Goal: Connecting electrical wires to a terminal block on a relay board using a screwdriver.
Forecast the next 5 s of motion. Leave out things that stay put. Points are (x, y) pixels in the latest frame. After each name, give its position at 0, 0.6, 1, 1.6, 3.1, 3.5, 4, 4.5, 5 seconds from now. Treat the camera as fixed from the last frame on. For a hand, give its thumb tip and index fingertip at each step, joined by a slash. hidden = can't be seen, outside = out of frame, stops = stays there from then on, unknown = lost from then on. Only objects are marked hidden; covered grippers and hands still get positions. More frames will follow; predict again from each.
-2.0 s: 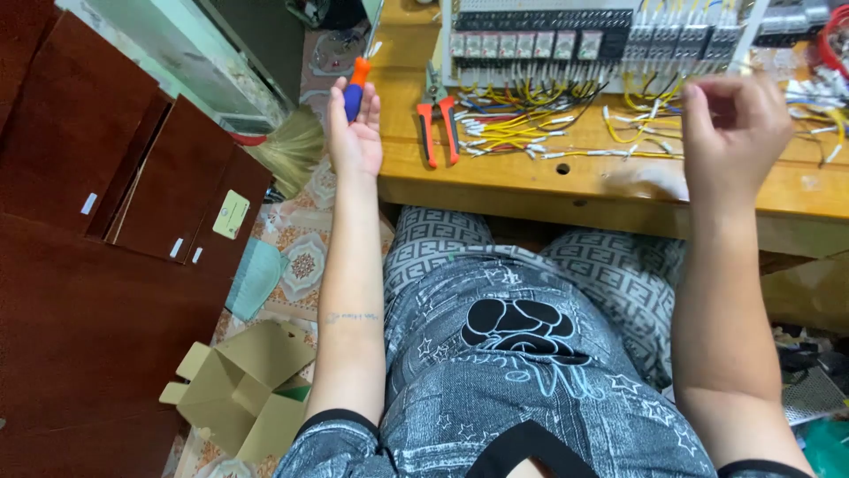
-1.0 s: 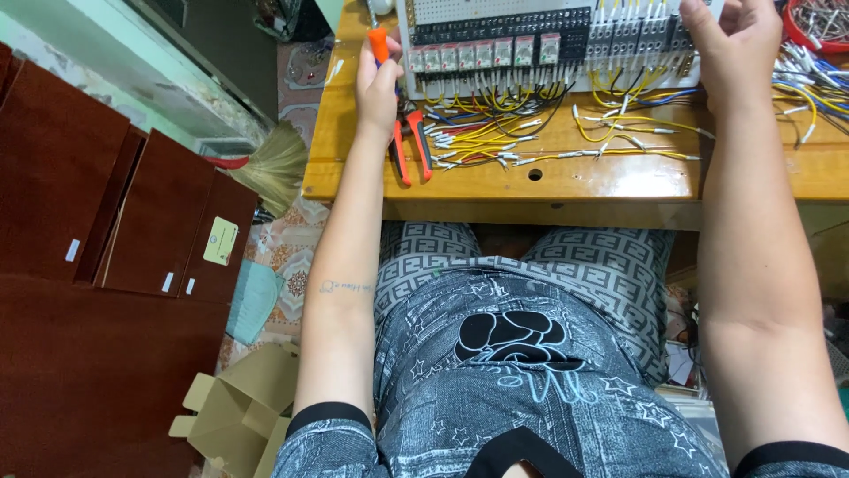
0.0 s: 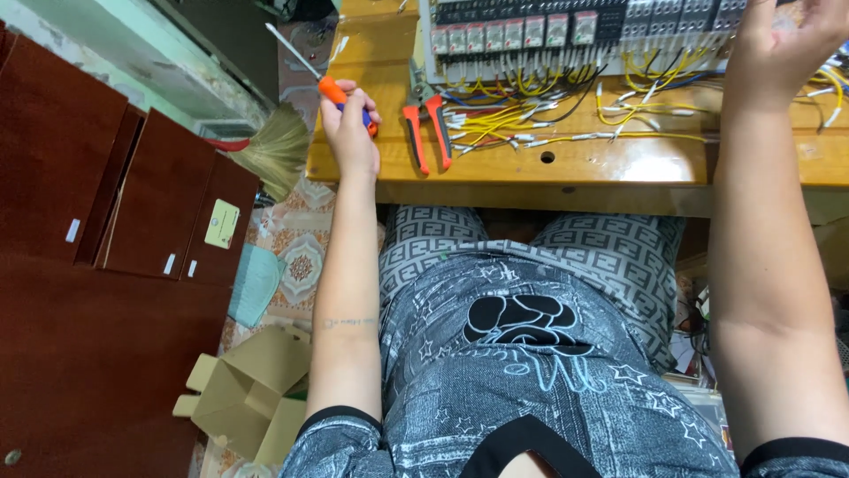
orange and blue screwdriver: (328, 88) (361, 85) (366, 87) (450, 136) (436, 126) (433, 87) (446, 75) hidden hidden
left hand: (361, 94)/(354, 90) (384, 97)/(380, 86) (388, 100)/(386, 89) (462, 148)/(447, 132) (465, 132)/(462, 118) (446, 98)/(424, 85) (444, 90)/(439, 80) (500, 74)/(511, 71) (493, 51)/(503, 44)

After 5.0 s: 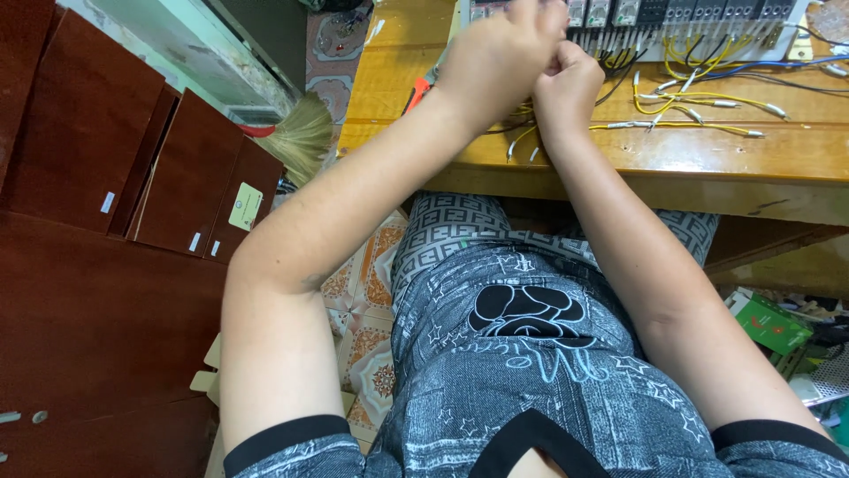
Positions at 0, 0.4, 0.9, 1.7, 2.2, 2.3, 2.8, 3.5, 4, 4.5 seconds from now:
left hand: (535, 35)/(546, 27) (540, 54)/(548, 54) (515, 44)/(541, 4) (538, 43)/outside (527, 49)/outside (530, 43)/outside (536, 37)/outside (527, 71)/outside (536, 36)/outside (518, 45)/outside
right hand: (537, 57)/(550, 77) (546, 50)/(543, 68) (533, 57)/(526, 57) (540, 47)/(533, 59) (534, 43)/(538, 67) (540, 44)/(550, 72) (536, 33)/(536, 48) (529, 41)/(538, 53) (539, 43)/(540, 48) (531, 50)/(545, 48)

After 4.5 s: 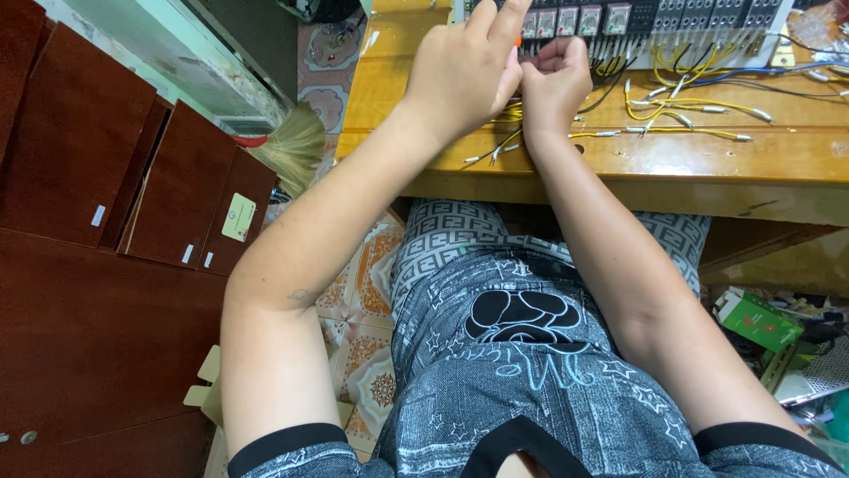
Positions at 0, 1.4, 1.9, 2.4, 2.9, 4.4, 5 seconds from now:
left hand: (515, 57)/outside (522, 58)/(513, 27) (553, 66)/(541, 22) (532, 56)/(555, 17) (517, 69)/(563, 34) (521, 67)/(537, 52) (526, 72)/(545, 59)
right hand: (527, 60)/(541, 58) (527, 56)/(540, 59) (549, 44)/(542, 50) (522, 46)/(540, 50) (525, 52)/(540, 47) (520, 51)/(540, 49) (535, 50)/(539, 52)

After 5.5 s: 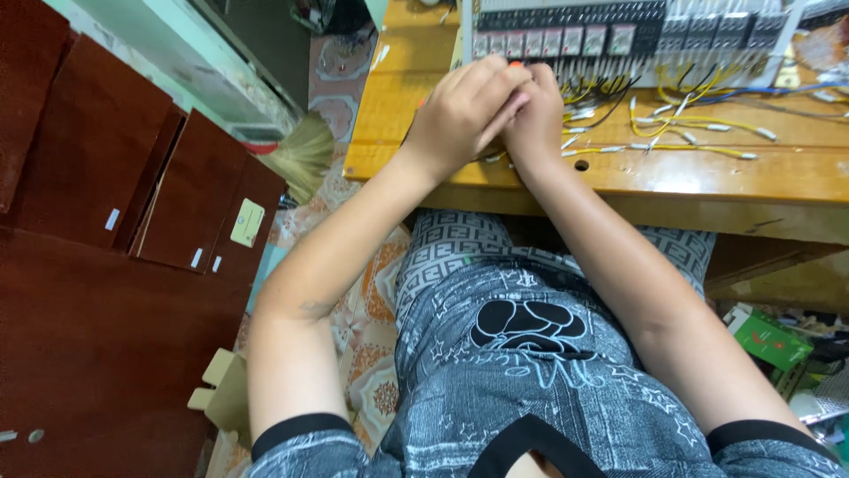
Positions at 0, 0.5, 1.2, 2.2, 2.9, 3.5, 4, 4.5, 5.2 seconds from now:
orange and blue screwdriver: (515, 65) (444, 72) (451, 71) (465, 78) (474, 63) (475, 64) hidden hidden (479, 63)
left hand: (522, 99)/(523, 78) (440, 85)/(437, 71) (451, 88)/(450, 75) (474, 87)/(453, 86) (476, 85)/(477, 74) (479, 78)/(484, 16) (492, 78)/(486, 39) (498, 85)/(496, 31) (489, 76)/(477, 24)
right hand: (506, 94)/(507, 97) (487, 91)/(489, 91) (494, 85)/(492, 87) (499, 86)/(499, 92) (500, 84)/(501, 92) (496, 81)/(496, 85) stops

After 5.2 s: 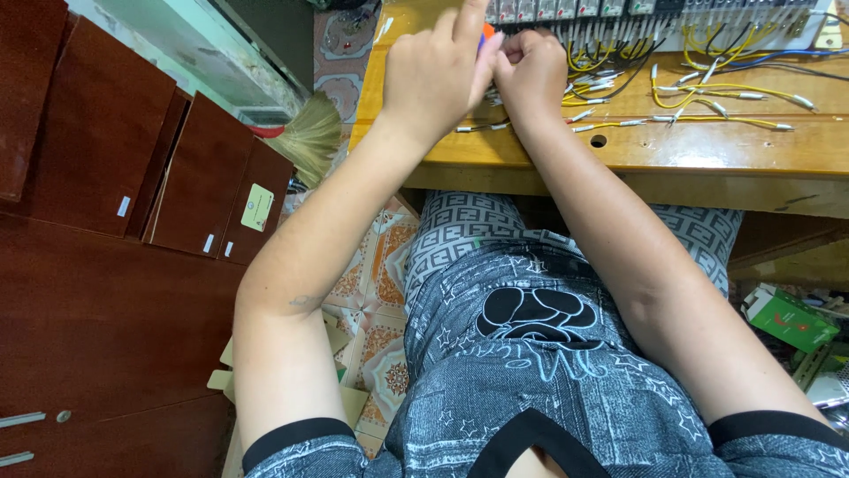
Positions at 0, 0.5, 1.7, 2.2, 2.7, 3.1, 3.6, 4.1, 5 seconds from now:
orange and blue screwdriver: (487, 32) (492, 34) (490, 35) (482, 40) (481, 40) (481, 41) (455, 68) (447, 72) (480, 44)
left hand: (497, 47)/outside (498, 52)/outside (494, 64)/outside (492, 51)/(474, 11) (492, 53)/(468, 10) (486, 62)/(469, 11) (434, 76)/(441, 58) (432, 87)/(424, 72) (492, 75)/(494, 30)

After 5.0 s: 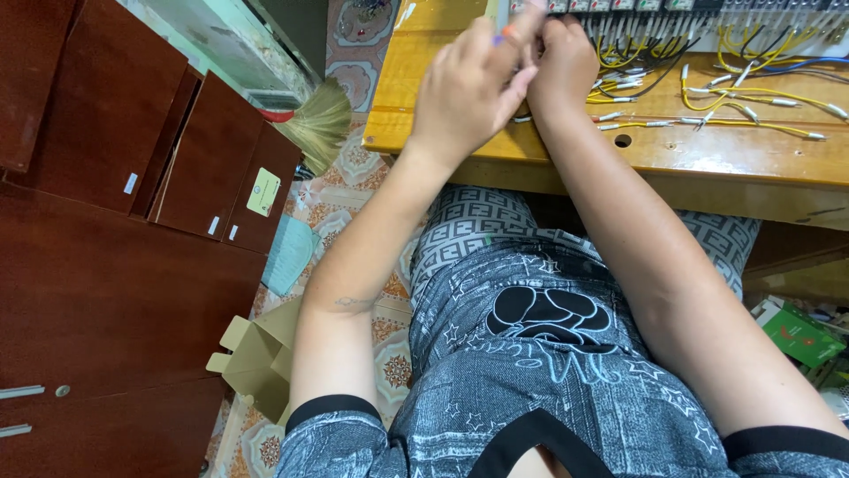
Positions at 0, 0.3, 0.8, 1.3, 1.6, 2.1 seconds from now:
orange and blue screwdriver: (508, 35) (480, 34) (508, 19) (512, 23) (515, 26) hidden
left hand: (517, 68)/(524, 21) (492, 59)/outside (524, 32)/outside (515, 21)/outside (525, 35)/outside (520, 19)/outside

